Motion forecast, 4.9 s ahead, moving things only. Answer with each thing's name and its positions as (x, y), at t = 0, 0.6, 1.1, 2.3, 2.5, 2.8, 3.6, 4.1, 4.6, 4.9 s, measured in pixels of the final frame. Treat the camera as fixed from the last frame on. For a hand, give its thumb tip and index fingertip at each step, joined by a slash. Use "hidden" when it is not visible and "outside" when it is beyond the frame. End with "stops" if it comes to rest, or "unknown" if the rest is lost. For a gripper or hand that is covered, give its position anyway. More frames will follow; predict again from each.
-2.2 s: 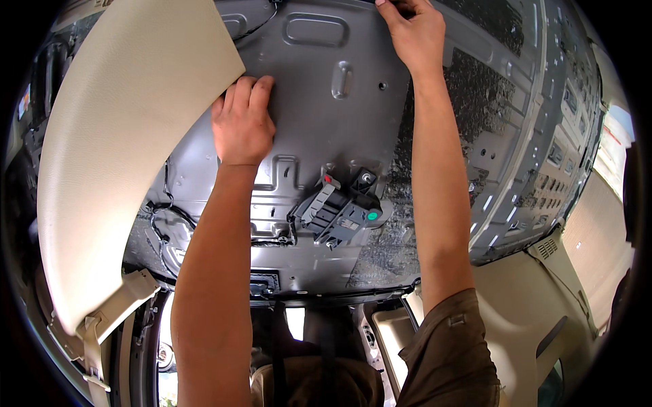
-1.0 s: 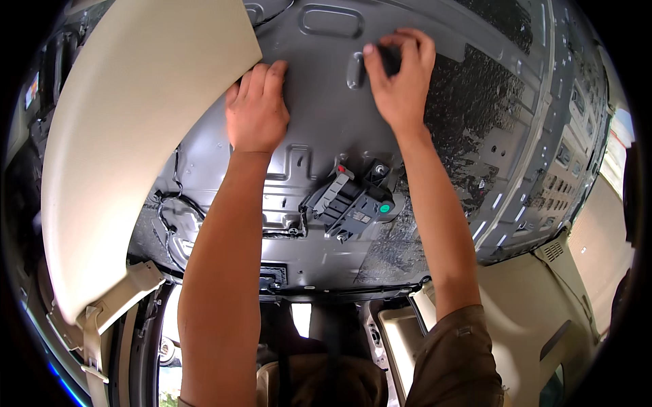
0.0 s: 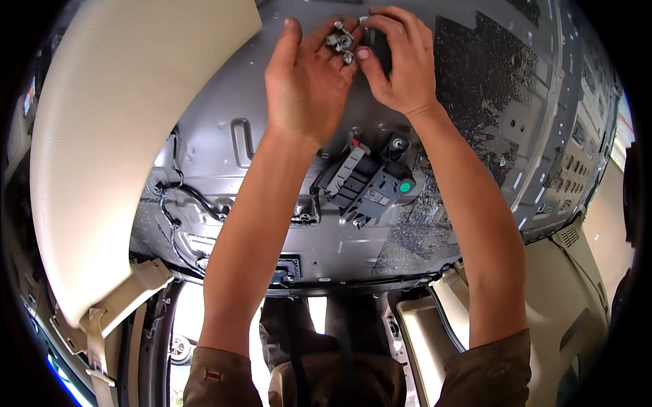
handful of silver bolts: (340, 42) (341, 36) (358, 4) (319, 66) (323, 67) hidden hidden hidden hidden hidden
small silver bolt: hidden (356, 15) (381, 34) (384, 14) outside hidden hidden hidden hidden hidden
left hand: (286, 22)/(342, 20) (299, 16)/(344, 14) outside/(335, 3) (316, 75)/(312, 63) (319, 76)/(315, 64) (321, 73)/(316, 61) (323, 66)/(318, 56) (322, 66)/(317, 58) (323, 68)/(318, 59) (319, 70)/(313, 62)
right hand: (363, 49)/(367, 26) (359, 56)/(354, 41) (383, 37)/(387, 27) (384, 18)/(390, 19) outside outside outside outside outside outside

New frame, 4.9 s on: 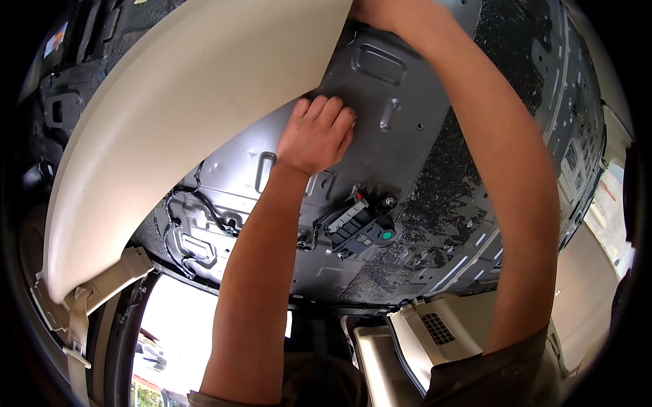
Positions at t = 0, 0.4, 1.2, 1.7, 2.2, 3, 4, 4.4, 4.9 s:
right hand: (354, 5)/(357, 0) (361, 2)/outside (349, 1)/outside outside (354, 25)/outside (366, 5)/outside outside (356, 1)/outside outside

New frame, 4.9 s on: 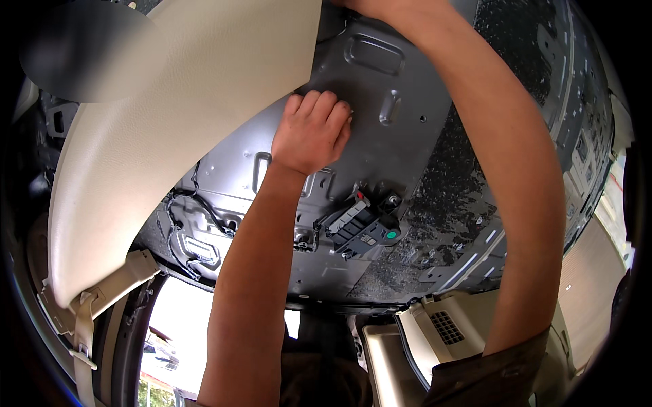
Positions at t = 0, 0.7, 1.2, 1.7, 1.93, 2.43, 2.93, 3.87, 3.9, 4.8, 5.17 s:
right hand: outside outside outside outside outside outside outside (332, 18)/outside (337, 20)/outside (358, 23)/outside (361, 24)/outside

